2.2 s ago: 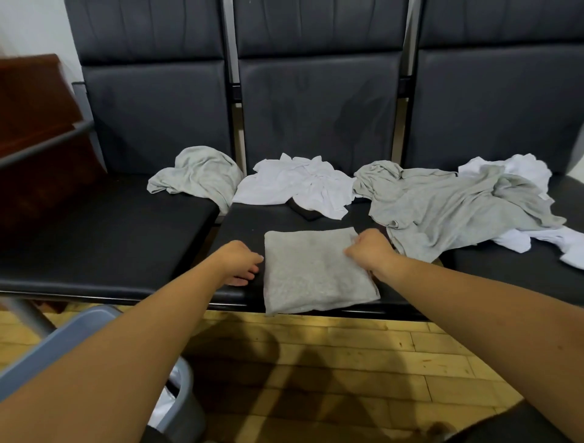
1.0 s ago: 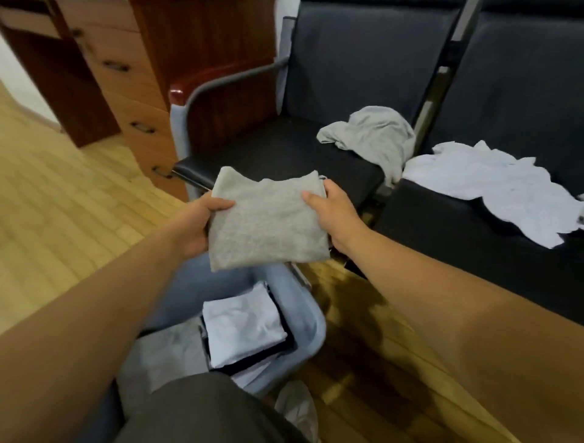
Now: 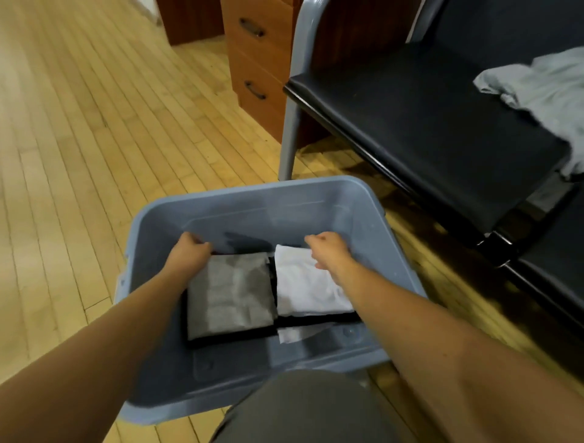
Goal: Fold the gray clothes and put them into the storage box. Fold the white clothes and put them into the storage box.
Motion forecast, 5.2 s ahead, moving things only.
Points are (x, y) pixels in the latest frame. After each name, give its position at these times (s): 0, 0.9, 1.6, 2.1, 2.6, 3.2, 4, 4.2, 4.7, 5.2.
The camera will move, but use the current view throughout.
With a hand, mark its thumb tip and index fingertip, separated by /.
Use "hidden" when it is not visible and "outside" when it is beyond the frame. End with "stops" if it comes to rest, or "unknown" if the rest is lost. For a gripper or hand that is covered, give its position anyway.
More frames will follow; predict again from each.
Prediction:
left hand: (211, 246)/(207, 249) outside outside outside outside unknown
right hand: (307, 238)/(309, 250) outside outside outside unknown

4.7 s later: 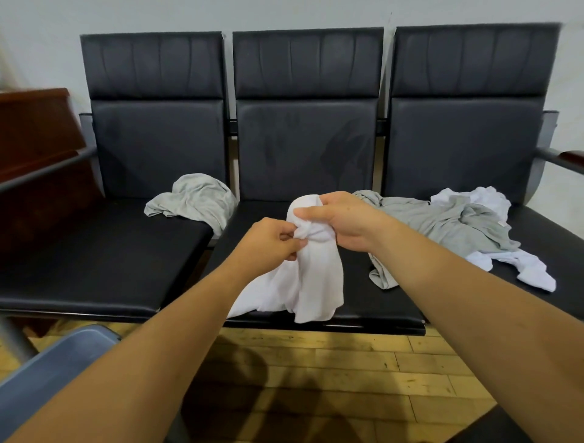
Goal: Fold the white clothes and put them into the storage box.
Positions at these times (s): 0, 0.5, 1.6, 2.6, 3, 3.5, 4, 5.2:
white tank top: (308, 269) (295, 253) (298, 286) (297, 274) (300, 285) (301, 283) (284, 286) (296, 269)
left hand: (302, 239)/(304, 245) (267, 199)/(268, 215) (291, 202)/(293, 211) (234, 232)/(229, 233) (270, 222)/(279, 226) (297, 239)/(305, 243) (228, 221)/(238, 220) (185, 157)/(185, 157)
right hand: (296, 215)/(296, 215) (318, 229)/(331, 233) (278, 232)/(276, 222) (328, 172)/(320, 179) (296, 227)/(292, 199) (305, 206)/(298, 217) (345, 218)/(343, 220) (383, 181)/(382, 190)

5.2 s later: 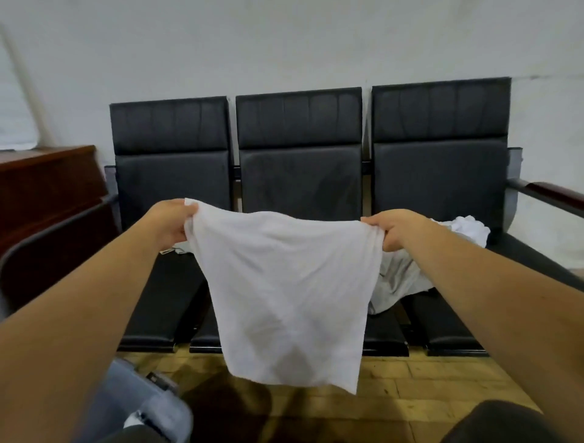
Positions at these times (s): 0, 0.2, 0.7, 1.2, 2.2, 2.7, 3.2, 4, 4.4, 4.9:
white tank top: (290, 297) (293, 287) (282, 293) (281, 208) (284, 277) (281, 273) (281, 281) (268, 255) (266, 189) (286, 256)
left hand: (198, 208)/(197, 207) (194, 203)/(193, 204) (195, 202)/(196, 200) (200, 151)/(195, 145) (231, 311)/(217, 315) (198, 284)/(195, 280) (208, 306)/(211, 307) (199, 234)/(196, 221) (168, 141)/(172, 140) (186, 164)/(185, 155)
right hand: (360, 220)/(361, 227) (364, 202)/(359, 202) (362, 202)/(369, 203) (368, 141)/(367, 135) (361, 289)/(364, 289) (360, 260)/(356, 259) (354, 270)/(358, 269) (345, 237)/(337, 228) (357, 134)/(359, 126) (361, 157)/(360, 153)

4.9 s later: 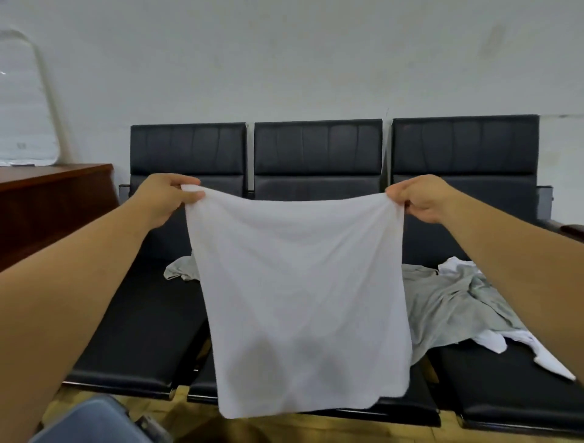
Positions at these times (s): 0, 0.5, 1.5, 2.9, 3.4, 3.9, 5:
white tank top: (303, 301) (301, 232) (305, 347) (307, 347) (299, 320) (297, 343) (291, 346)
left hand: (204, 197)/(203, 186) (203, 181)/(204, 179) (273, 389)/(257, 344) (237, 256)/(231, 257) (219, 258)/(220, 258) (215, 339)/(211, 343) (217, 360)/(205, 372)
right hand: (388, 197)/(386, 193) (396, 181)/(395, 179) (335, 370)/(340, 345) (364, 271)/(367, 265) (369, 271)/(367, 269) (377, 349)/(387, 340) (337, 352)/(341, 344)

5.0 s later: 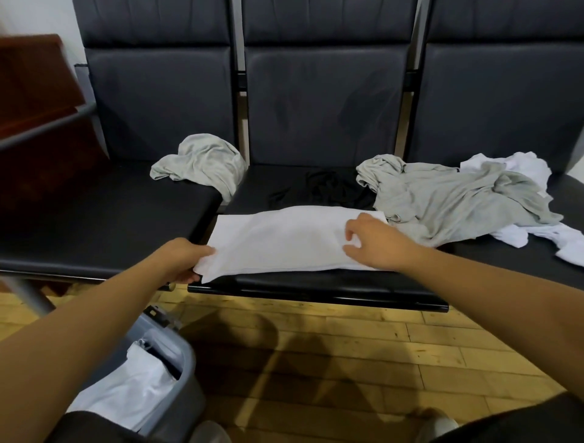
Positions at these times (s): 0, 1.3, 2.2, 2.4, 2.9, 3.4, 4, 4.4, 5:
white tank top: (294, 240) (329, 265) (327, 262) (314, 268) (315, 267) (317, 260) (223, 219) (82, 312) (141, 401)
left hand: (213, 254)/(202, 266) (361, 222)/(351, 229) (304, 245)/(298, 243) (291, 247)/(290, 245) (293, 237)/(284, 239) (303, 232)/(302, 233) (171, 207)/(191, 194) outside/(24, 305) (74, 414)/(90, 413)
right hand: (344, 245)/(349, 237) (368, 212)/(350, 233) (367, 267)/(372, 265) (351, 262)/(371, 247) (355, 234)/(362, 232) (364, 242)/(366, 240) (251, 195)/(246, 198) (85, 253)/(88, 257) (125, 347)/(129, 335)

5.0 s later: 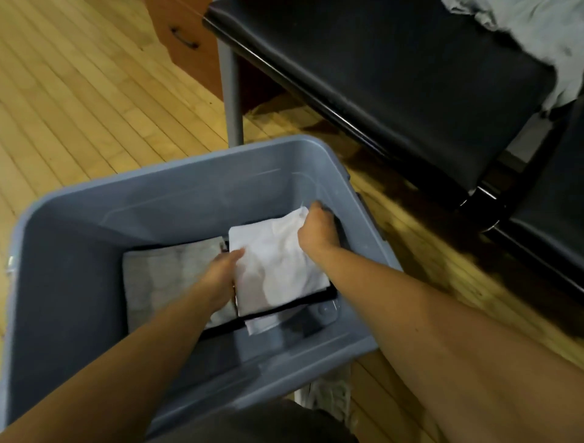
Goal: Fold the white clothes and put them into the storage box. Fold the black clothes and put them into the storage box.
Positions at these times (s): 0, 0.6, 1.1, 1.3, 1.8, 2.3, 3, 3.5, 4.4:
white tank top: (276, 262) (294, 266) (294, 266) (294, 266) (294, 266) (294, 266) (294, 266) (294, 266) hidden
left hand: (245, 250)/(253, 256) (269, 139)/(275, 148) outside outside outside outside unknown
right hand: (311, 221)/(315, 210) (347, 137)/(342, 147) outside outside outside outside unknown

